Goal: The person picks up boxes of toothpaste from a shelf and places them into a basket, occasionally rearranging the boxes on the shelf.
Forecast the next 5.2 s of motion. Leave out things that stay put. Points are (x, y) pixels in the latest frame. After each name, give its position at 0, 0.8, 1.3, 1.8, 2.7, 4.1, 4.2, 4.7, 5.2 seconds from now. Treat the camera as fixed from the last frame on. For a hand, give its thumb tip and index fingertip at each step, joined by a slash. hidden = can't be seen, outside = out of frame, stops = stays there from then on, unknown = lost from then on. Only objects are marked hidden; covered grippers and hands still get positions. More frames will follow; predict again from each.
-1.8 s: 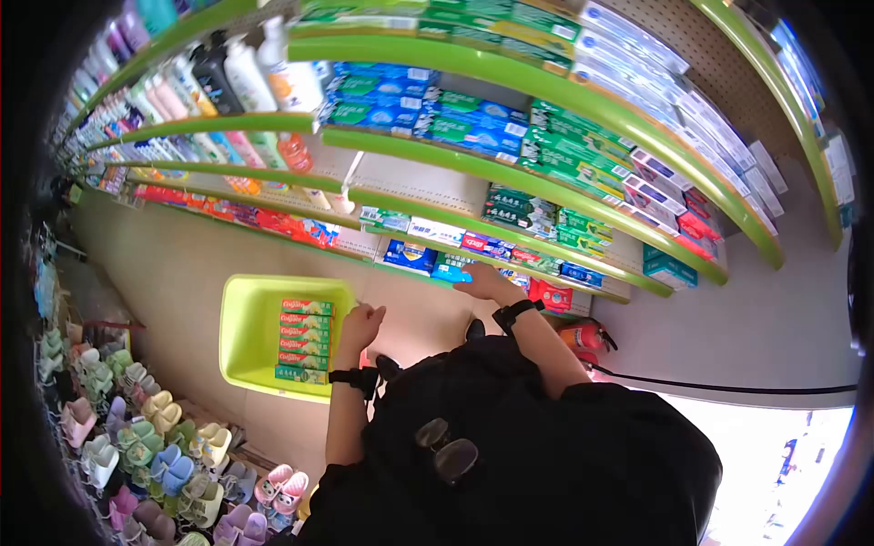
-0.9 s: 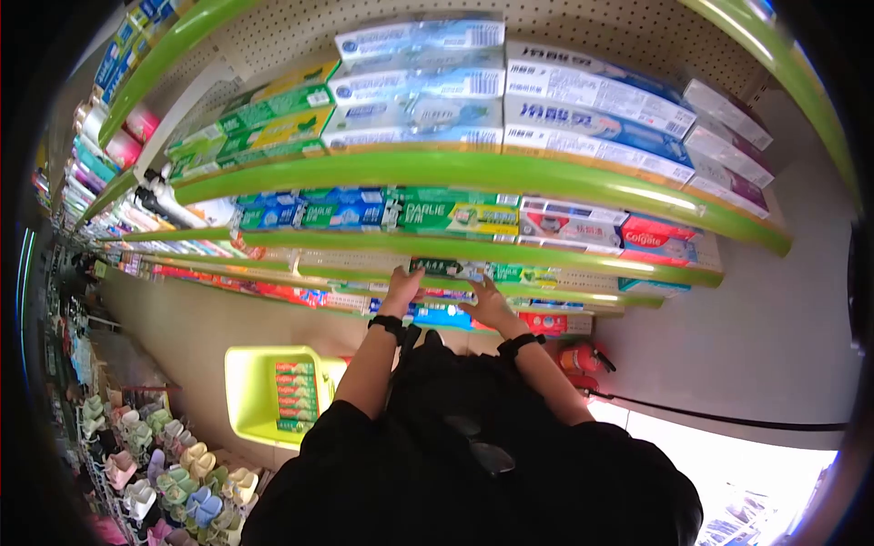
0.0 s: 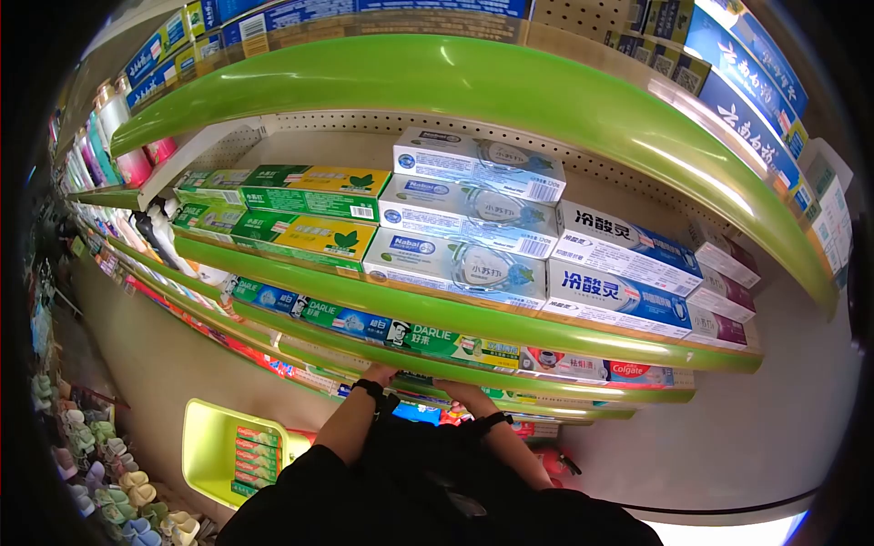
dark green toothpaste box: (417, 378) (395, 388) (354, 444) (272, 462) (243, 479) (253, 482) stops
left hand: (406, 357)/(406, 357) (356, 385)/(357, 393) (321, 447)/(329, 453) (252, 455)/(270, 464) (247, 476)/(230, 476) (359, 409)/(352, 411) (384, 387)/(375, 388) (409, 349)/(400, 341) (410, 370)/(403, 345)
right hand: (433, 379)/(441, 375) (433, 400)/(434, 392) (374, 425)/(375, 433) (277, 473)/(266, 452) (299, 492)/(306, 480) (424, 417)/(439, 405) (429, 421)/(441, 405) (469, 426)/(479, 409) (472, 420)/(481, 407)

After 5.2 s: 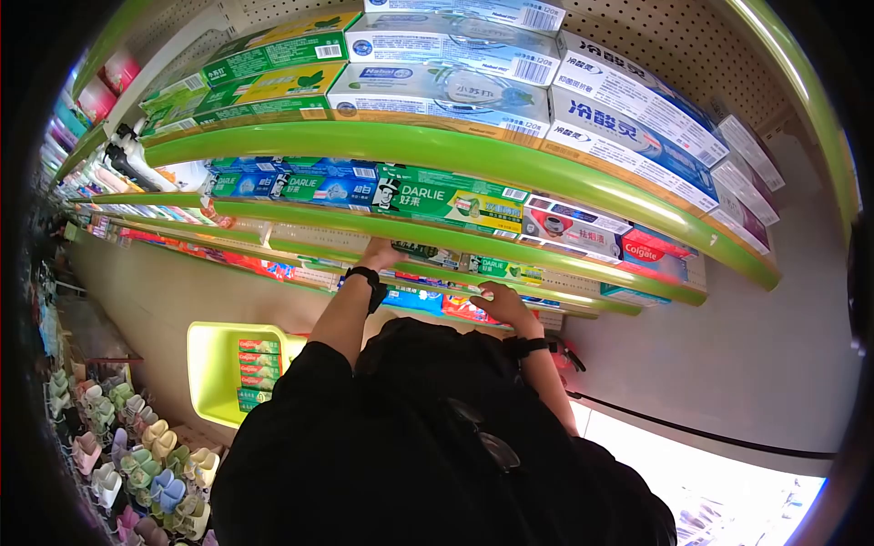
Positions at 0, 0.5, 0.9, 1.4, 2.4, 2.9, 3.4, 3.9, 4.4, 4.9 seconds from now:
dark green toothpaste box: (426, 254) (406, 250) (376, 294) (280, 335) (249, 386) stops
left hand: (405, 249)/(397, 222) (381, 261)/(375, 235) (356, 316)/(346, 293) (264, 353)/(260, 351) (251, 377)/(233, 382) (251, 378)/(240, 385) (257, 364)/(258, 365) (377, 250)/(355, 225) (434, 218)/(431, 205) (429, 210)/(424, 197)
right hand: (472, 299)/(482, 286) (447, 296)/(458, 280) (405, 294)/(405, 280) (282, 339)/(283, 320) (275, 391)/(287, 378) (277, 385)/(280, 371) (325, 333)/(336, 316) (415, 294)/(427, 283) (455, 287)/(467, 274) (454, 283)/(463, 271)

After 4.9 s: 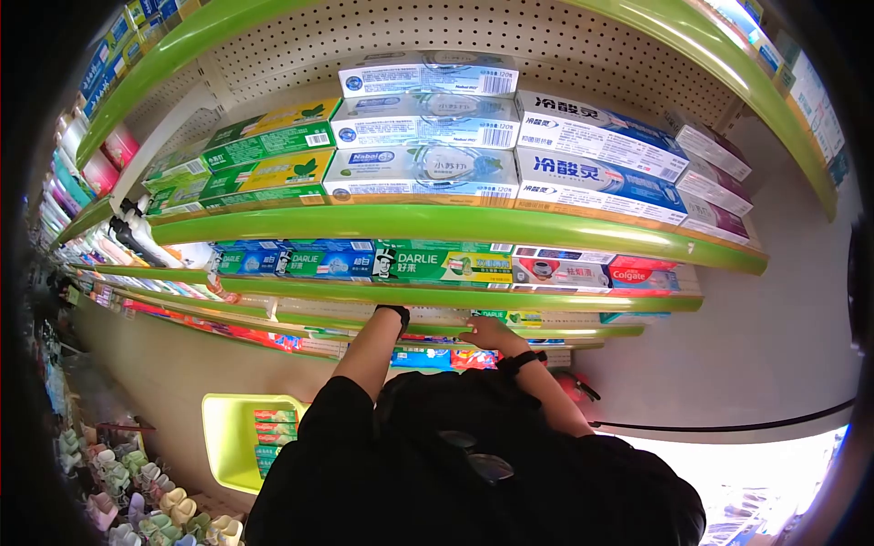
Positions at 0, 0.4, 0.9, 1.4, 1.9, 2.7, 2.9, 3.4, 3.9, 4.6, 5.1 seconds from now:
dark green toothpaste box: hidden hidden (413, 323) (380, 365) (273, 421) (262, 442) (262, 441) (263, 442) (273, 440) stops
left hand: (425, 272)/(419, 260) (417, 275)/(411, 263) (387, 339)/(382, 318) (356, 386)/(350, 365) (258, 433)/(258, 436) (258, 428)/(246, 429) (261, 430)/(247, 431) (269, 435)/(251, 433) (272, 432)/(274, 433) (412, 307)/(401, 282) (451, 275)/(446, 258)
right hand: (458, 338)/(465, 325) (465, 344)/(475, 330) (444, 345)/(449, 330) (386, 360)/(390, 353) (276, 430)/(275, 413) (297, 459)/(300, 440) (307, 459)/(313, 444) (314, 459)/(318, 445) (326, 443)/(331, 428) (430, 352)/(440, 337) (475, 334)/(484, 321)

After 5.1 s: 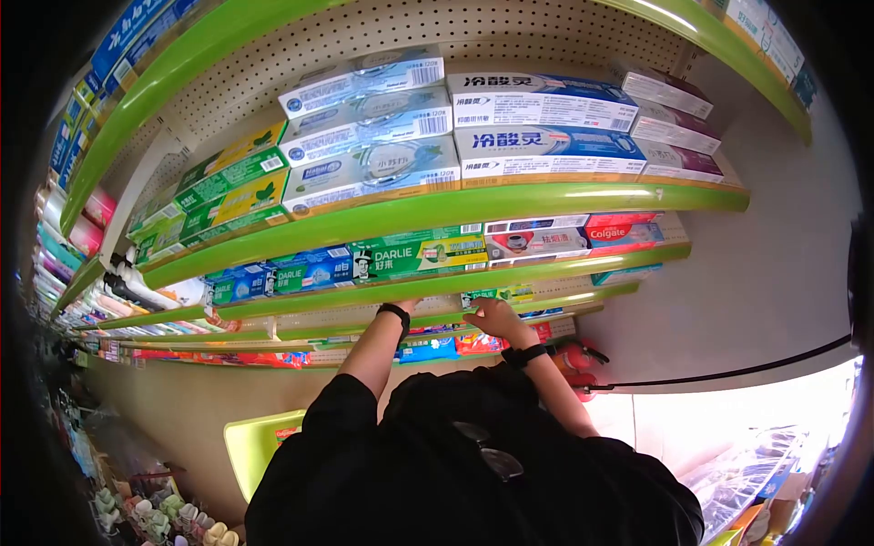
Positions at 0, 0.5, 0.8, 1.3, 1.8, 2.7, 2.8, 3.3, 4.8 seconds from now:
dark green toothpaste box: hidden hidden hidden (428, 312) (381, 360) (275, 493) (276, 500) (268, 499) (264, 450)
left hand: (433, 264)/(425, 248) (421, 269)/(412, 255) (422, 272)/(417, 262) (407, 320)/(405, 296) (390, 375)/(376, 353) (317, 493)/(305, 478) (317, 500)/(306, 485) (300, 490)/(287, 478) (294, 496)/(293, 497)
right hand: (466, 317)/(473, 303) (464, 317)/(468, 303) (467, 320)/(473, 303) (459, 331)/(469, 306) (410, 343)/(421, 321) (311, 472)/(291, 457) (312, 479)/(295, 466) (307, 487)/(301, 470) (300, 450)/(295, 438)

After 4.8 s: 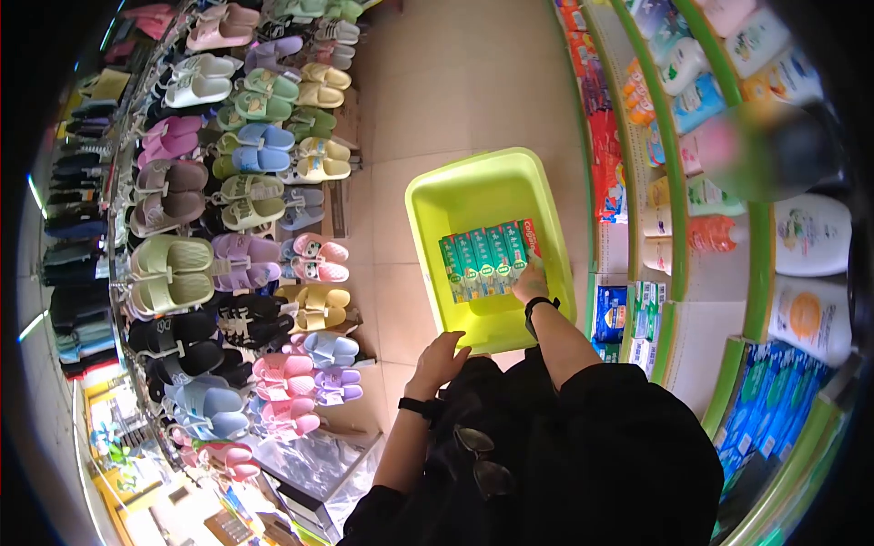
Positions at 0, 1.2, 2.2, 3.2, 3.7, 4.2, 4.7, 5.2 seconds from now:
dark green toothpaste box: hidden hidden hidden hidden (630, 501) (592, 494) (571, 477) (513, 436)
left hand: (468, 349)/(462, 333) (555, 420)/(566, 401) (650, 525)/(656, 519) (657, 499)/(663, 494) (631, 497)/(642, 509) (581, 502)/(603, 498) (555, 480)/(566, 460) (492, 449)/(489, 422)
right hand: (515, 282)/(529, 269) (609, 448)/(613, 447) (602, 533)/(606, 530) (597, 519)/(599, 516) (601, 514)/(613, 517) (595, 510)/(596, 497) (589, 499)/(581, 489) (555, 446)/(543, 435)

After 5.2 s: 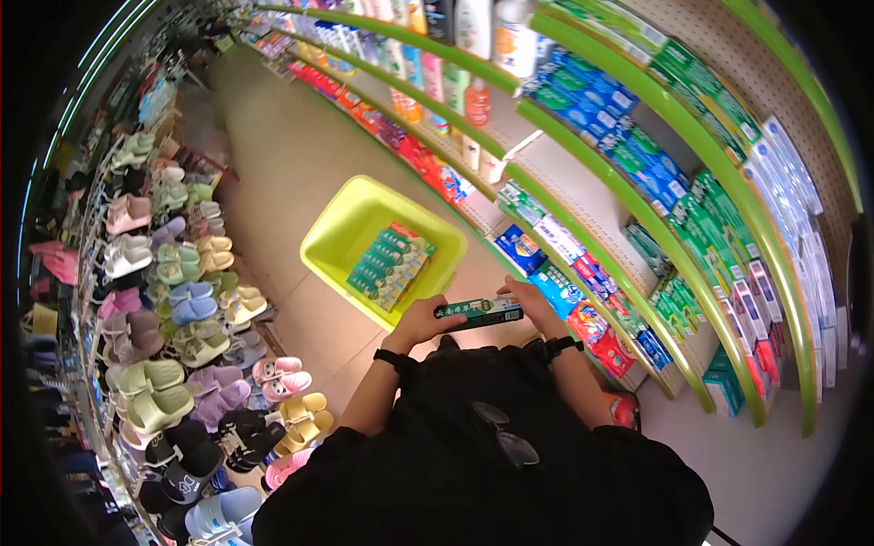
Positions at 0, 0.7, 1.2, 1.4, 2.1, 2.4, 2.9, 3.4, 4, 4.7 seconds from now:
dark green toothpaste box: (479, 313) (406, 321) (413, 234) (408, 228) (408, 234) (405, 231) (413, 236) stops
left hand: (463, 321)/(445, 312) (369, 300)/(374, 315) (380, 292)/(377, 300) (392, 283)/(385, 292) (410, 294)/(405, 305) (404, 285)/(398, 296) (399, 291)/(390, 297) (446, 320)/(435, 316) (502, 333)/(487, 327) (627, 321)/(628, 293)
right hand: (508, 279)/(501, 294) (418, 321)/(420, 306) (412, 241)/(427, 232) (409, 237)/(420, 227) (414, 243)/(416, 224) (412, 248)/(413, 231) (431, 270)/(437, 264) (494, 301)/(493, 295) (566, 310)/(574, 307) (644, 335)/(646, 337)

